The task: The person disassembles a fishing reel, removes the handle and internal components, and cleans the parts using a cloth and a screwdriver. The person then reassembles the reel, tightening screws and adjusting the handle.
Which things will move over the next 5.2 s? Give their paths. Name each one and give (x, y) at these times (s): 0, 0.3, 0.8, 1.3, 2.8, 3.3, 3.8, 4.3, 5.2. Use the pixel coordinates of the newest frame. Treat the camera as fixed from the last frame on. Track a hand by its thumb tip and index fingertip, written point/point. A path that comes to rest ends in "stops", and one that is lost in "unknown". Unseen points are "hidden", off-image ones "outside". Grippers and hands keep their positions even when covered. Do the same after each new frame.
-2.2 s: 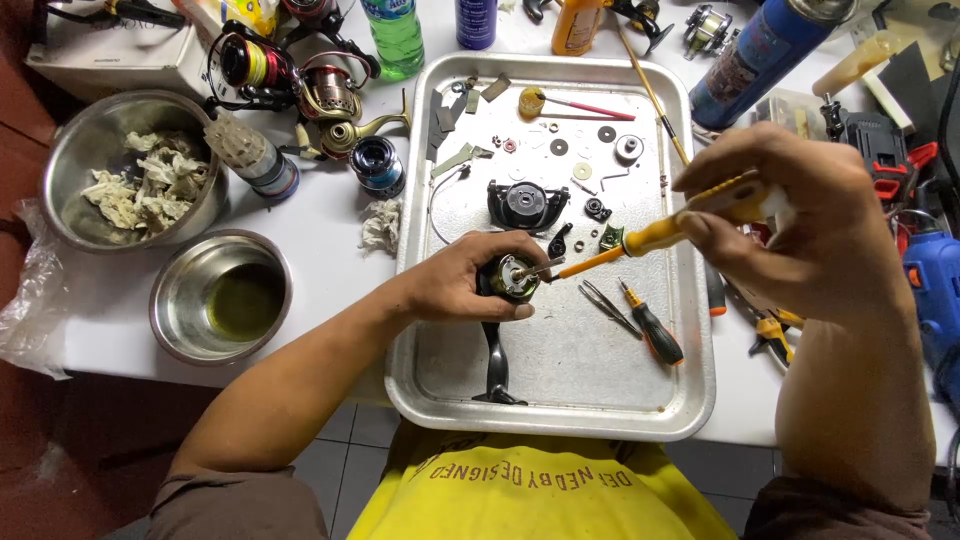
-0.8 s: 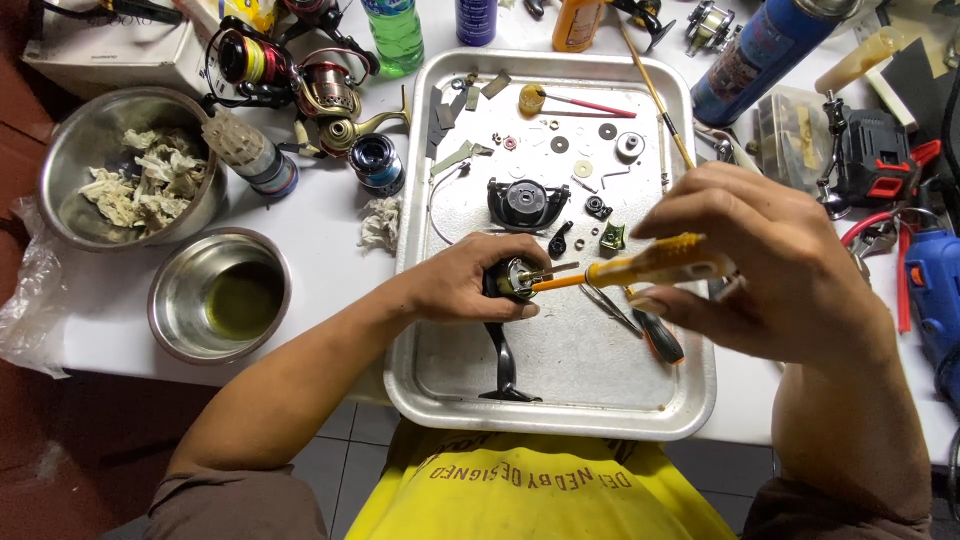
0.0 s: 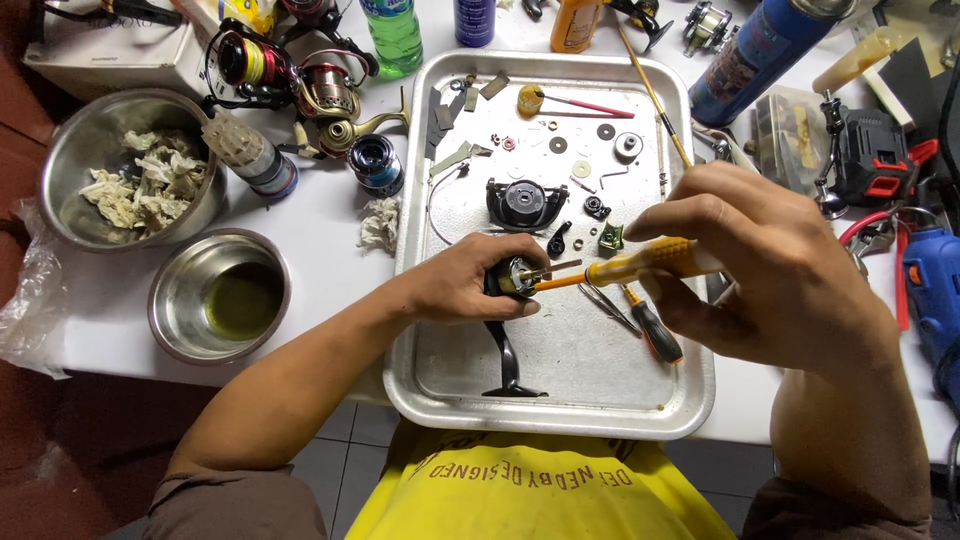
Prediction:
yellow screwdriver: (633, 266) (620, 263) (613, 252) (629, 248) (625, 260) (622, 269) (628, 256) (633, 254) (652, 253)
right hand: (643, 271)/(637, 233) (631, 268)/(635, 225) (626, 251)/(632, 210) (655, 210)/(672, 208) (617, 242)/(659, 232) (630, 275)/(634, 242) (639, 248)/(637, 194) (636, 268)/(645, 196) (651, 264)/(666, 215)

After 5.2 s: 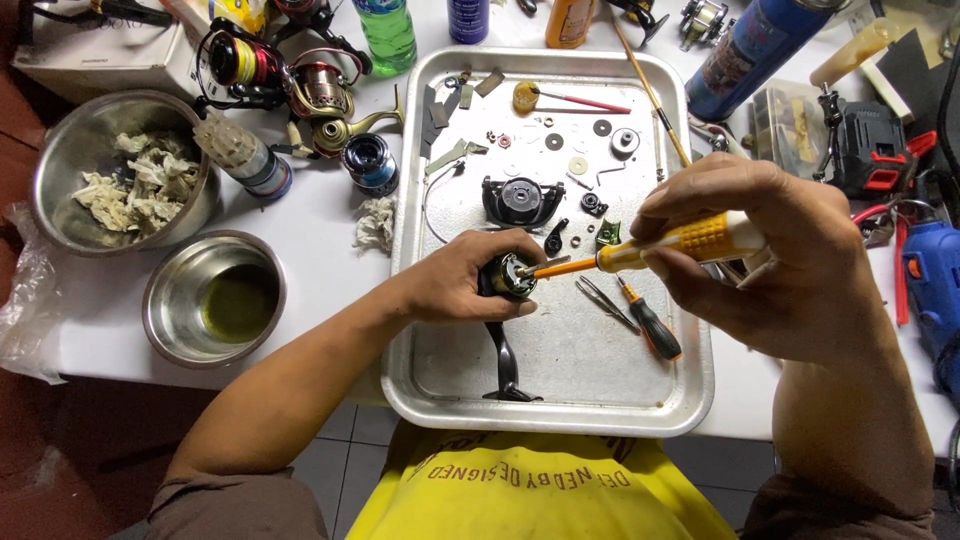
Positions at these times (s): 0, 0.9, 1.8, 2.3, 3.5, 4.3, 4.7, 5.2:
black fishing reel body: (498, 283) (497, 280) (452, 302) (468, 296) (473, 277) stops
yellow screwdriver: (648, 251) (788, 217) (653, 349) (623, 341) (627, 355) stops
green metal cup-shaped reel housing: (510, 276) (509, 271) (467, 300) (483, 296) (487, 274) stops
small silver retaining plate: (518, 274) (516, 270) (479, 303) (497, 298) (498, 274) stops
left hand: (530, 312)/(542, 277) (529, 305)/(543, 264) (463, 328)/(462, 286) (484, 330)/(492, 278) (492, 307)/(489, 252) (493, 307)/(490, 248) (493, 311)/(492, 252) (497, 317)/(494, 260)
right hand: (647, 261)/(662, 211) (846, 174)/(860, 109) (573, 300)/(569, 274) (564, 294)/(547, 265) (506, 284)/(503, 248) (507, 287)/(502, 260) (511, 287)/(505, 262) (501, 290)/(506, 269)

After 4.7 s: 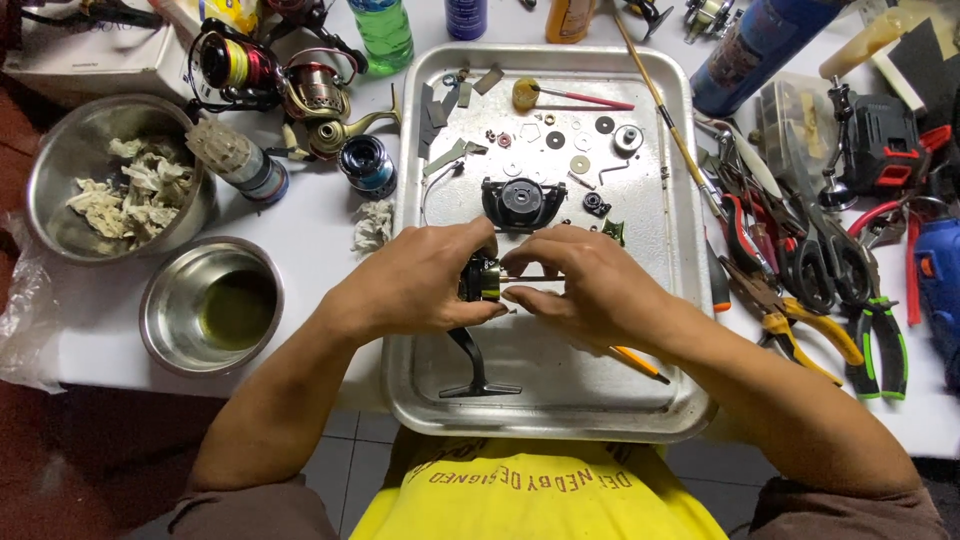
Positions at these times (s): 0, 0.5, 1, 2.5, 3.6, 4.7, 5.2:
black fishing reel body: (474, 282) (467, 284) (472, 284) (441, 289) (464, 265) (500, 276) (503, 271)
green metal cup-shaped reel housing: (489, 280) (484, 282) (490, 283) (461, 288) (476, 261) (527, 267) (564, 243)
small silver retaining plate: (499, 279) (497, 282) (503, 284) (536, 299) hidden hidden hidden
left hand: (495, 316)/(493, 256) (498, 323)/(495, 263) (497, 320)/(494, 261) (459, 318)/(472, 264) (498, 297)/(492, 230) (532, 311)/(537, 236) (532, 305)/(537, 219)
right hand: (513, 291)/(507, 265) (502, 295)/(507, 274) (512, 302)/(516, 274) (539, 276)/(538, 289) (554, 265)/(534, 234) (529, 297)/(521, 240) (561, 271)/(547, 210)

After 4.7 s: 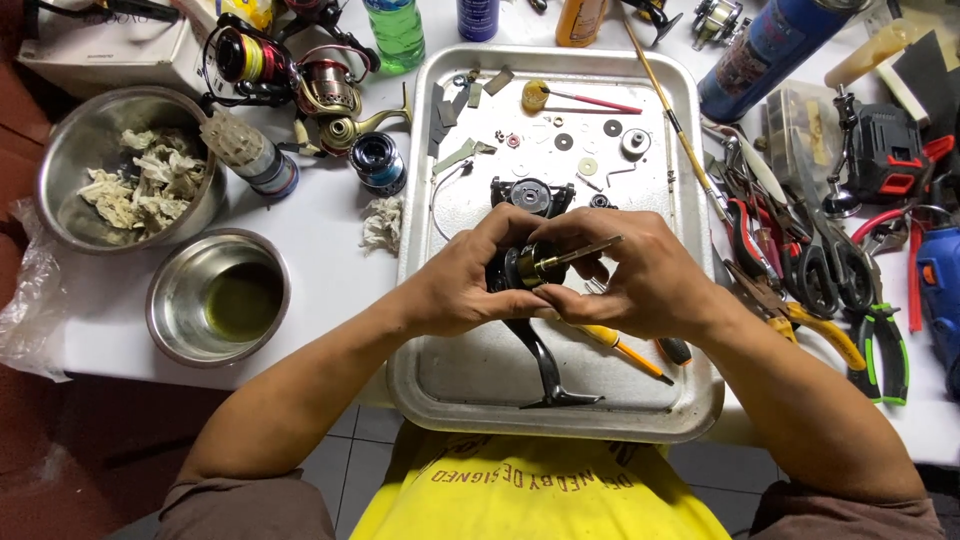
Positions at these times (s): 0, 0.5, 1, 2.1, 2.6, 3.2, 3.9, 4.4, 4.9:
black fishing reel body: (509, 273) (512, 268) (507, 278) (491, 262) (500, 272) (493, 271) (503, 254) (512, 229) (523, 268)
green metal cup-shaped reel housing: (535, 264) (574, 240) (623, 195) (570, 252) (555, 272) (552, 270) (574, 258) (657, 232) hidden
left hand: (540, 308)/(546, 234) (540, 302)/(547, 218) (536, 322)/(552, 237) (531, 290)/(528, 218) (547, 297)/(551, 241) (540, 298)/(544, 243) (542, 288)/(541, 226) (531, 265)/(527, 208) (551, 295)/(527, 243)
right hand: (538, 294)/(531, 237) (571, 268)/(558, 207) (645, 212)/(601, 166) (577, 208)/(531, 252) (554, 234)/(525, 271) (581, 260)/(535, 227) (579, 287)/(561, 227) (646, 256)/(659, 202) (674, 234)/(627, 237)

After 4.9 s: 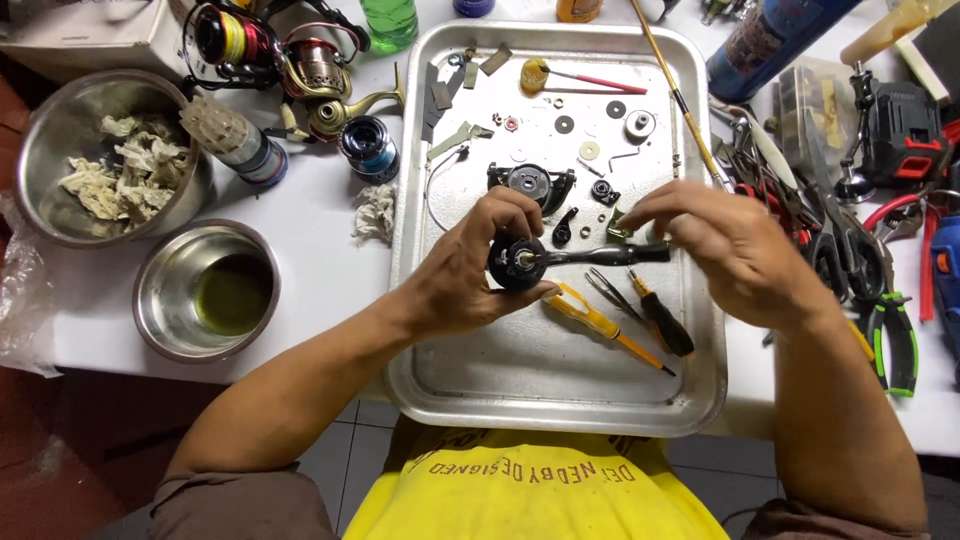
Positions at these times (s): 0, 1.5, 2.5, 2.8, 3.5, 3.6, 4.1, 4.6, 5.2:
black fishing reel body: (519, 261) (549, 307) (546, 296) (486, 213) (402, 140) (379, 131) (360, 121) (375, 162) (367, 193)
crumpled white cleaning cloth: (374, 213) (374, 213) (374, 213) (374, 213) hidden hidden hidden (368, 207) (459, 233)
left hand: (549, 290)/(523, 235) (546, 363)/(582, 280) (548, 352)/(574, 267) (509, 255)/(507, 169) (446, 164)/(408, 107) (422, 154)/(378, 101) (404, 151)/(353, 78) (428, 193)/(363, 107) (403, 249)/(371, 135)
right hand: (678, 226)/(629, 227) (634, 223)/(643, 172) (566, 315)/(571, 289) (626, 255)/(622, 236) (716, 155)/(724, 155) (707, 158)/(714, 160) (623, 197)/(635, 187) (371, 221)/(370, 214) (396, 227)/(381, 216)

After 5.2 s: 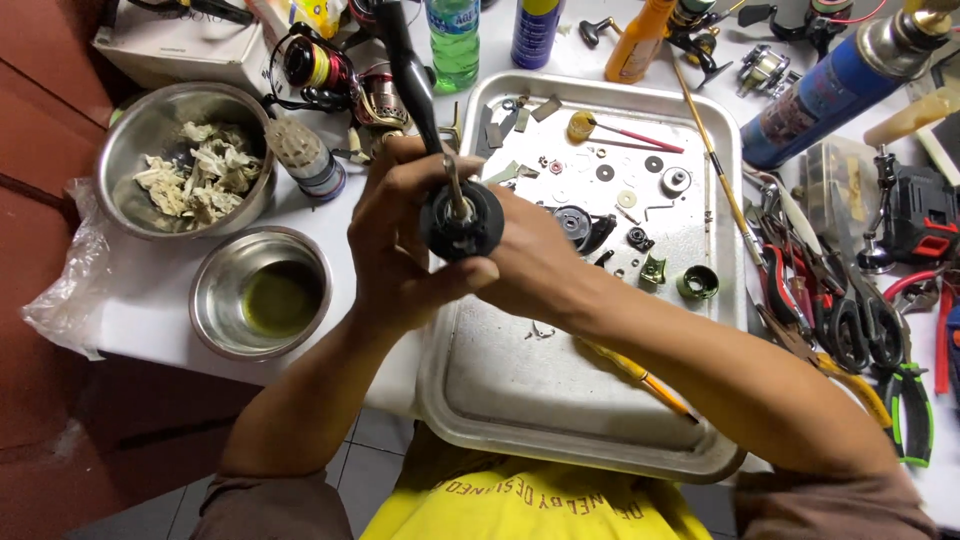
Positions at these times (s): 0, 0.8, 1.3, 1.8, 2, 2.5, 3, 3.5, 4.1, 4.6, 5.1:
black fishing reel body: (459, 218) (585, 293) (584, 303) (585, 301) (587, 304) (589, 311) (587, 295) (583, 282) (589, 325) (580, 351) (580, 306)
crumpled white cleaning cloth: (516, 260) (696, 324) (634, 320) (647, 335) (650, 339) (662, 347) (644, 337) (640, 330) (697, 343) (675, 336) (663, 340)
left hand: (488, 271)/(466, 167) (598, 333)/(602, 260) (606, 348)/(612, 277) (598, 339)/(605, 271) (600, 346)/(611, 273) (600, 356)/(615, 284) (599, 337)/(601, 261) (599, 319)/(595, 250) (590, 374)/(618, 292) (578, 398)/(616, 326) (583, 359)/(603, 274)
right hand: (451, 249)/(438, 238) (640, 315)/(662, 303) (633, 321)/(627, 311) (641, 334)/(619, 315) (651, 334)/(630, 315) (654, 337)/(630, 321) (637, 340)/(614, 321) (626, 341)/(608, 312) (659, 328)/(635, 316) (630, 353)/(610, 344) (648, 354)/(627, 329)

